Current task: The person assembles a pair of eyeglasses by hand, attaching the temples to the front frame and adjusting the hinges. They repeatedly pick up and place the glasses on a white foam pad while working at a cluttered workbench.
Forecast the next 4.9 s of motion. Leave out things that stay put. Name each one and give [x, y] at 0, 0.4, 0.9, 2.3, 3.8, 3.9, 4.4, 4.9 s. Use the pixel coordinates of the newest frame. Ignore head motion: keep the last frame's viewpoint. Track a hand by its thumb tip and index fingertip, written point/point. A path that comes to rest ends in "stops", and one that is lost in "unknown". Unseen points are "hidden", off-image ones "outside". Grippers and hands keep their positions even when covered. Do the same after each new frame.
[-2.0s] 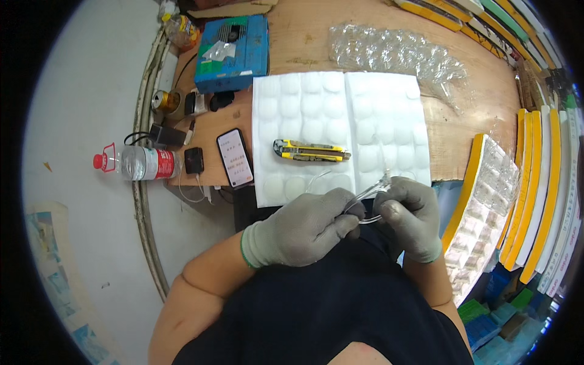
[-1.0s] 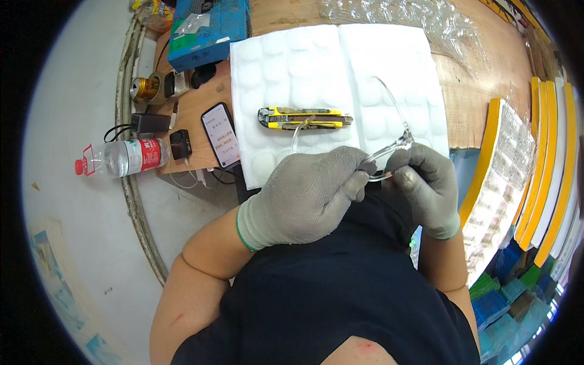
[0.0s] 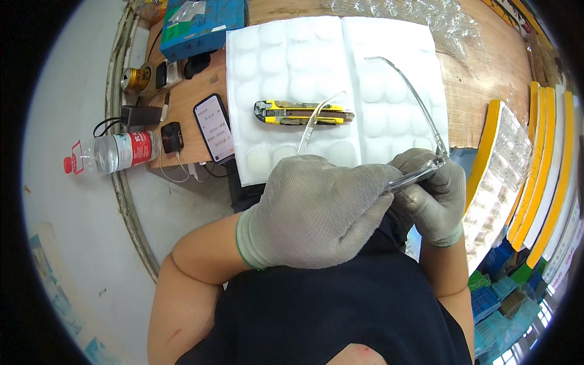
clear plastic eyeglasses: [392, 181] [374, 180] [339, 237] [363, 174] [378, 167] [384, 165] [386, 159] [410, 131]
clear eyeglass lens: [284, 156] [285, 156] [285, 156] [364, 187] [385, 184] [387, 180] [381, 181] [413, 137]
left hand: [375, 198]/[379, 183] [358, 196]/[358, 180] [288, 155]/[279, 138] [367, 200]/[359, 186] [371, 187]/[375, 177] [371, 188]/[377, 178] [363, 198]/[366, 176] [386, 169]/[382, 144]
right hand: [394, 195]/[389, 185] [374, 193]/[371, 183] [384, 255]/[397, 245] [383, 201]/[366, 200] [394, 198]/[381, 192] [391, 196]/[380, 189] [381, 197]/[376, 191] [409, 163]/[394, 157]

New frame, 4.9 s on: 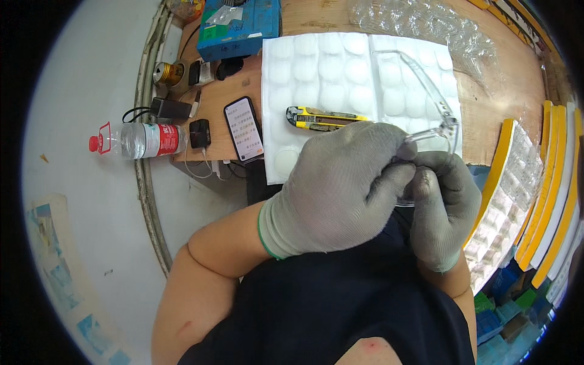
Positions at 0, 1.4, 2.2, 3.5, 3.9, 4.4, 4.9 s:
clear plastic eyeglasses: [427, 146] hidden [470, 139] stops
clear plastic eyeglasses: hidden hidden [310, 11] [323, 145] [294, 141] [337, 141] [364, 137]
clear eyeglass lens: hidden hidden hidden [335, 159] [299, 155] [336, 153] [361, 149]
left hand: [405, 172]/[402, 149] [348, 19]/[340, 21] outside [322, 174]/[325, 166] [288, 168]/[295, 166] [328, 162]/[335, 165] [356, 159]/[360, 158]
right hand: [425, 168]/[412, 163] [452, 35]/[466, 46] [471, 136]/[478, 123] [353, 179]/[361, 143] [443, 169]/[456, 159] [449, 175]/[453, 174] [444, 173]/[446, 178]

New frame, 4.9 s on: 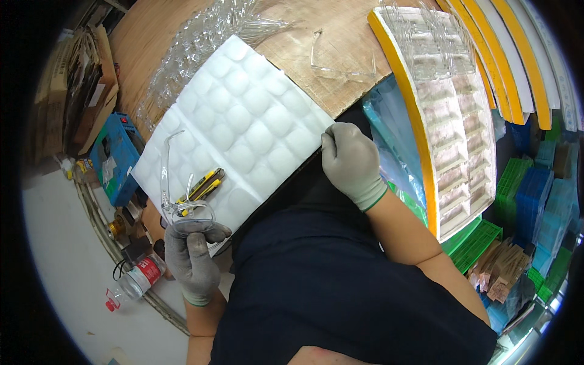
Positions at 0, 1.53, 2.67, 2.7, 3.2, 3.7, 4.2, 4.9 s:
clear plastic eyeglasses: [187, 212] [227, 270] [225, 280] [220, 269] [209, 242] [206, 269] [214, 272] [207, 264]
clear eyeglass lens: hidden [176, 257] [176, 251] [184, 249] [180, 277] [177, 287] [181, 289] [173, 298]
clear eyeglass lens: [193, 220] [238, 268] [245, 280] [240, 276] hidden hidden hidden hidden
left hand: [192, 232]/[200, 225] [230, 281]/[236, 276] [209, 253]/[198, 243] [210, 249]/[197, 240] [213, 267]/[201, 258] [212, 289]/[209, 275] [216, 293]/[217, 275] [214, 286]/[210, 268]
right hand: [325, 137]/[333, 138] [240, 293]/[238, 275] [258, 285]/[235, 268] [256, 282]/[226, 263] [245, 257]/[212, 235] [233, 285]/[227, 276] [240, 277]/[237, 276] [230, 270]/[238, 269]

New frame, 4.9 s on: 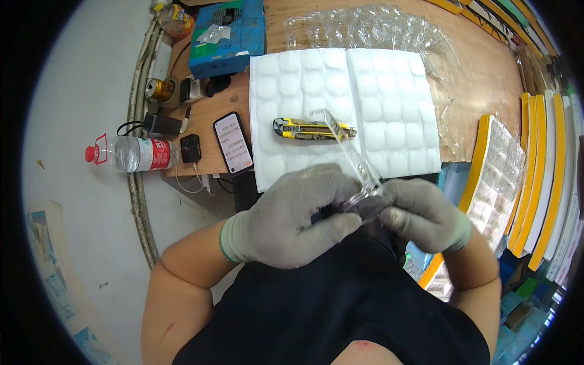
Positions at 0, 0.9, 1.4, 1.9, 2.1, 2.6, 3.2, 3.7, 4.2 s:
clear plastic eyeglasses: [367, 197] [373, 183] [388, 163] [375, 176] [383, 167] [451, 136] stops
yellow and black utility knife: [314, 130] [314, 130] [314, 130] [314, 130] [314, 130] [314, 130] [314, 131] [307, 169] [316, 189]
clear eyeglass lens: [367, 208] [366, 189] [384, 163] [386, 173] [405, 161] hidden hidden hidden hidden
left hand: [354, 222]/[360, 203] [354, 205]/[356, 188] [369, 188]/[369, 173] [369, 196]/[363, 176] [375, 178]/[371, 164] [354, 141]/[350, 129] [299, 145]/[304, 118] [298, 190]/[292, 155] [302, 204]/[306, 176]
right hand: [387, 215]/[370, 219] [377, 203]/[369, 199] [387, 185]/[381, 180] [381, 202]/[381, 184] [388, 184]/[382, 163] [447, 144]/[447, 141] [363, 182]/[366, 172] [363, 171]/[365, 170] [362, 177]/[362, 176]

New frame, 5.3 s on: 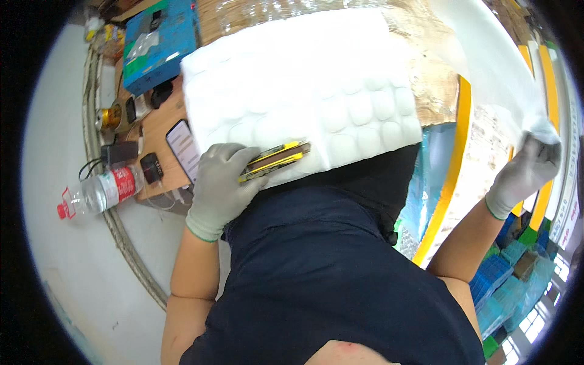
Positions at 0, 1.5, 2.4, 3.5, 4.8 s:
clear plastic eyeglasses: hidden [234, 17] [240, 14] [258, 162] [315, 176]
thin white cover sheet: [497, 68] hidden [449, 146] stops
clear eyeglass lens: hidden hidden [303, 130] [264, 171] [322, 182]
left hand: [260, 180]/[254, 151] [242, 0]/[235, 7] outside/[228, 5] [248, 190]/[253, 165] [306, 199]/[311, 190]
right hand: [531, 128]/[539, 121] [334, 43]/[338, 37] [306, 136]/[314, 129] [287, 183]/[272, 161] [351, 182]/[348, 172]

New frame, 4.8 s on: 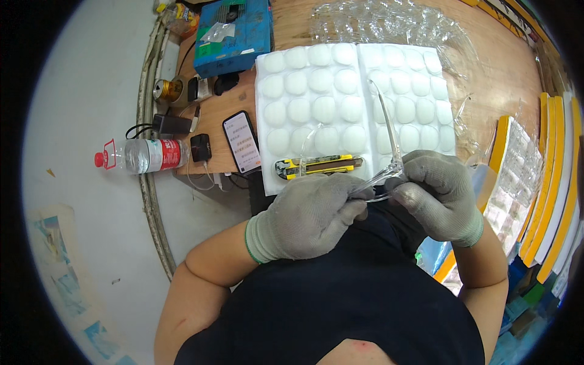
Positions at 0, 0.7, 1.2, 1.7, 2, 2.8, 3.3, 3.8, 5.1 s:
clear plastic eyeglasses: [370, 184] [370, 176] [377, 187] [396, 171] [402, 164] [376, 158] [399, 202] [415, 187] [384, 180]
clear eyeglass lens: [374, 191] [374, 182] [394, 183] [417, 168] [420, 185] hidden hidden hidden hidden
clear eyeglass lens: hidden hidden hidden hidden hidden [373, 169] [393, 208] [411, 192] [381, 193]
left hand: [358, 202]/[363, 196] [360, 191]/[360, 188] [368, 201]/[371, 184] [384, 178]/[382, 168] [373, 61]/[355, 59] [370, 172]/[356, 156] [380, 227]/[375, 209] [398, 206]/[392, 192] [375, 201]/[372, 192]
right hand: [398, 194]/[396, 187] [385, 189]/[380, 184] [383, 196]/[378, 189] [403, 169]/[422, 138] [428, 195]/[433, 190] [390, 203]/[382, 183] [463, 186]/[464, 182] [458, 205]/[458, 155] [395, 201]/[383, 201]

